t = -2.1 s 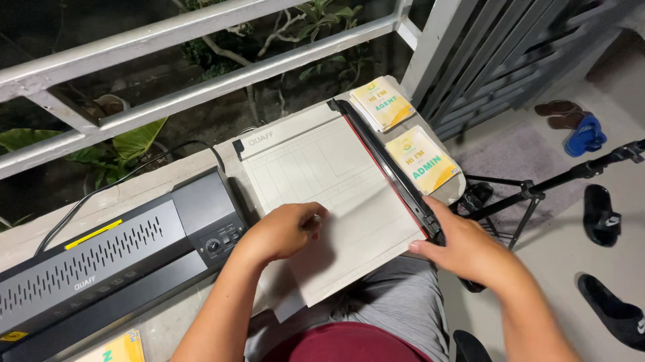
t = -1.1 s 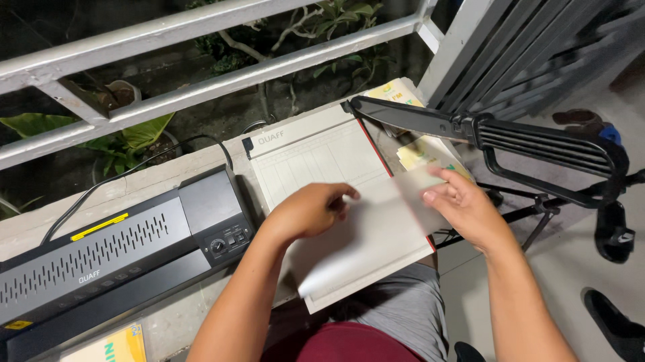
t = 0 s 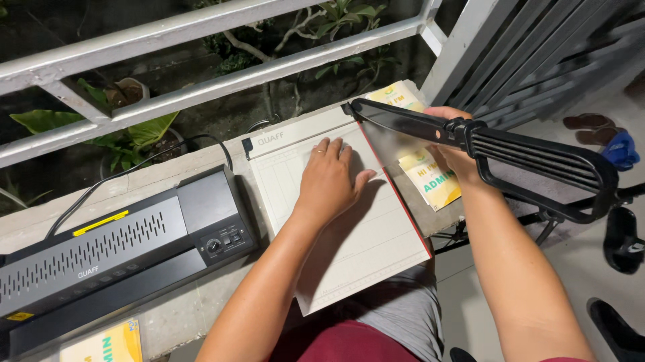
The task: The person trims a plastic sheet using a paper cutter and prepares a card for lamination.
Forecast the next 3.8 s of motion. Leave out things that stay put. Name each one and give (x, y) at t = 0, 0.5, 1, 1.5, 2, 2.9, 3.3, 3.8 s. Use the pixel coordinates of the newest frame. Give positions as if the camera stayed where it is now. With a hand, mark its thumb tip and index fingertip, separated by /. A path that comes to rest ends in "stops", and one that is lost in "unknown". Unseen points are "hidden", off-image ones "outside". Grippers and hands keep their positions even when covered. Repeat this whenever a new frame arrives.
guillotine paper cutter with black blade arm: (341, 205) (341, 205) (341, 205) (341, 205) (341, 205) (341, 205) (341, 205) (355, 209)
left hand: (371, 172)/(348, 149) (377, 172)/(351, 142) (380, 169)/(352, 141) (370, 156)/(351, 132) stops
right hand: (427, 136)/(423, 115) (426, 129)/(424, 110) (430, 134)/(425, 105) (373, 148)/(366, 131) (368, 141)/(361, 126) (366, 139)/(357, 125) (426, 126)/(416, 110) (581, 277)/(509, 223)

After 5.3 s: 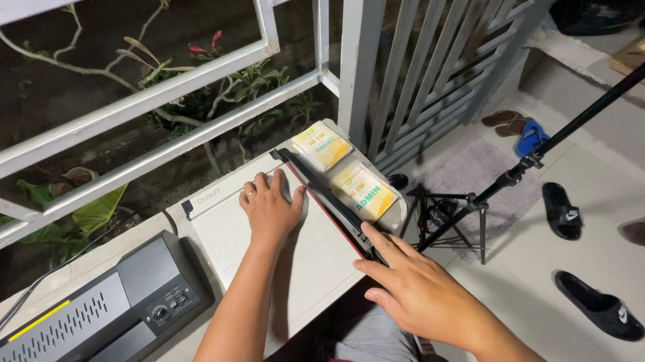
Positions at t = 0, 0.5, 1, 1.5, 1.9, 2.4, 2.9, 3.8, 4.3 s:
translucent plastic sheet: (279, 200) (271, 201) (271, 201) (261, 203) (265, 201) (271, 200) (283, 274) (270, 296) (270, 296)
small translucent plastic piece: (333, 166) (333, 166) (329, 161) (335, 144) (284, 183) (272, 198) (283, 271) (272, 293) (272, 293)
left hand: (301, 189)/(281, 175) (300, 188)/(280, 175) (303, 190)/(279, 174) (308, 206)/(269, 177) (246, 204)/(231, 179) (245, 199)/(240, 187) (243, 269)/(247, 254) outside outside
right hand: (368, 294)/(356, 266) (369, 304)/(354, 273) (352, 160)/(349, 151) (372, 145)/(371, 139) (313, 170)/(317, 160) (301, 196)/(300, 184) (311, 237)/(303, 229) outside outside

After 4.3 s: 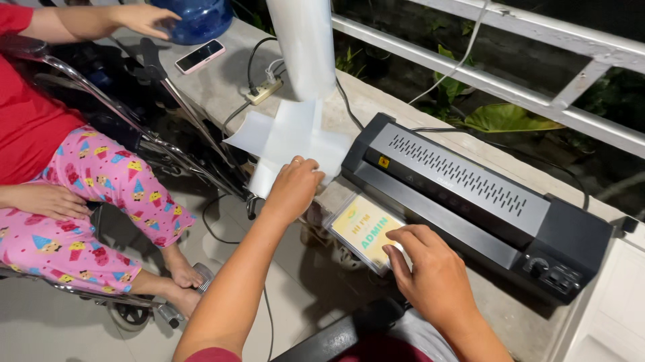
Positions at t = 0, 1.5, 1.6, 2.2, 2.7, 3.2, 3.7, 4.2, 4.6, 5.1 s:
translucent plastic sheet: (292, 146) (512, 177) (584, 228) outside outside outside outside outside outside outside
left hand: (307, 183)/(313, 186) (441, 223)/(449, 216) (518, 289)/(512, 280) outside outside outside outside outside outside outside
right hand: (388, 250)/(388, 238) (475, 248)/(468, 216) (625, 305)/(549, 226) outside outside outside outside outside outside outside

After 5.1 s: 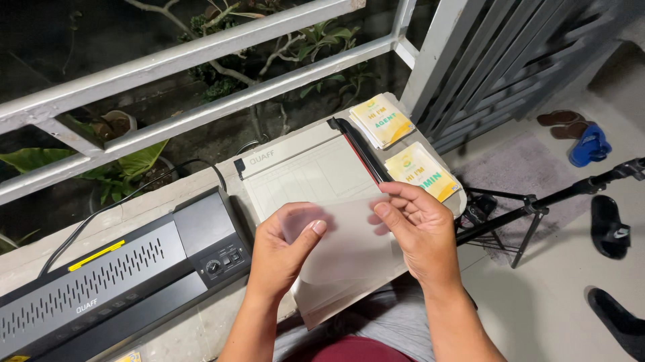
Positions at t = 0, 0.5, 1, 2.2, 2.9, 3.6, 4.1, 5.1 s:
translucent plastic sheet: (338, 244) (335, 243) (334, 244) (329, 249) (333, 251) (360, 256) (380, 274) (399, 239)
left hand: (322, 223)/(320, 210) (320, 225)/(318, 216) (320, 227)/(317, 217) (289, 211)/(287, 204) (283, 212)/(284, 215) (307, 218)/(306, 219) (334, 216)/(384, 216) (323, 235)/(316, 206)
right hand: (378, 205)/(382, 185) (377, 204)/(380, 184) (376, 204)/(377, 189) (375, 208)/(381, 197) (379, 208)/(381, 201) (406, 214)/(411, 206) (433, 223)/(432, 208) (484, 196)/(485, 187)

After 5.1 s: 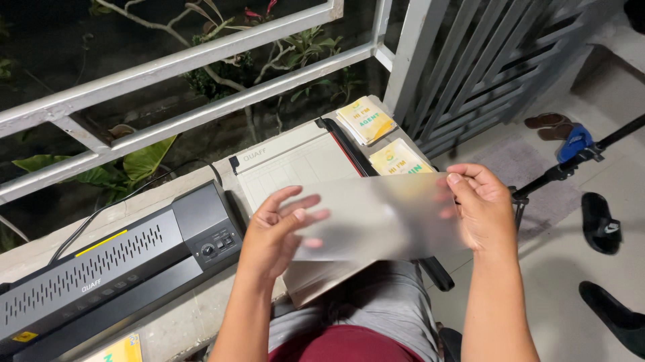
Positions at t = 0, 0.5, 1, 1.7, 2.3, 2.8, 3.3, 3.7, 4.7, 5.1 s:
guillotine paper cutter with black blade arm: (315, 196) (315, 196) (324, 198) (326, 203) stops
translucent plastic sheet: (375, 217) (353, 222) (356, 225) (345, 224) (341, 227) (351, 215) (351, 177) (351, 164) (346, 158) (342, 154)
left hand: (304, 213)/(299, 188) (292, 238)/(280, 221) (302, 242)/(290, 225) (296, 246)/(286, 223) (297, 248)/(290, 230) (288, 234)/(276, 212) (309, 191)/(272, 166) (353, 193)/(339, 163) (349, 175)/(328, 150) (343, 152)/(330, 145)
right hand: (451, 176)/(453, 169) (423, 251)/(426, 232) (398, 238)/(416, 227) (412, 236)/(412, 212) (487, 110)/(470, 113) (421, 193)/(430, 172) (399, 166)/(399, 155) (386, 151)/(387, 145) (370, 143)/(383, 142) (358, 142)/(340, 132)

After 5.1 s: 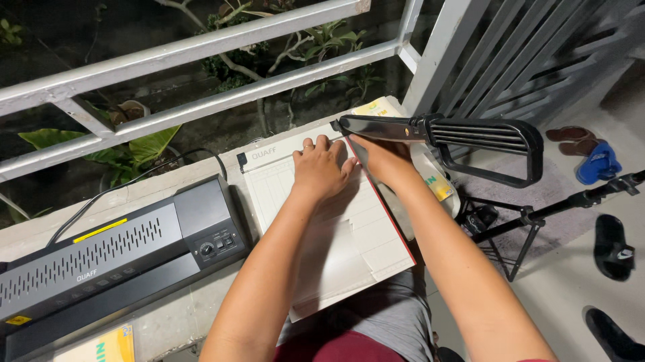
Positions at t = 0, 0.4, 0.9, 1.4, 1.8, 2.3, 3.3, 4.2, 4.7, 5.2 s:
translucent plastic sheet: (353, 161) (351, 162) (351, 161) (350, 161) (350, 162) (350, 162) (350, 165) (325, 171) (321, 173) (312, 178)
small translucent plastic piece: hidden hidden hidden hidden hidden hidden hidden (391, 146) (393, 139) (419, 99)
left hand: (353, 160)/(340, 150) (356, 166)/(337, 146) (353, 165)/(337, 146) (355, 166)/(335, 148) (356, 167)/(336, 148) (354, 168)/(336, 148) (347, 164)/(338, 150) (352, 166)/(338, 148) (357, 195)/(343, 150) (333, 180)/(331, 179)
right hand: (370, 150)/(352, 137) (370, 160)/(348, 139) (369, 158)/(348, 141) (369, 160)/(347, 140) (368, 160)/(348, 140) (367, 162)/(349, 142) (474, 244)/(448, 246) (422, 199)/(415, 208) (401, 141)/(414, 123) (459, 83)/(461, 78)

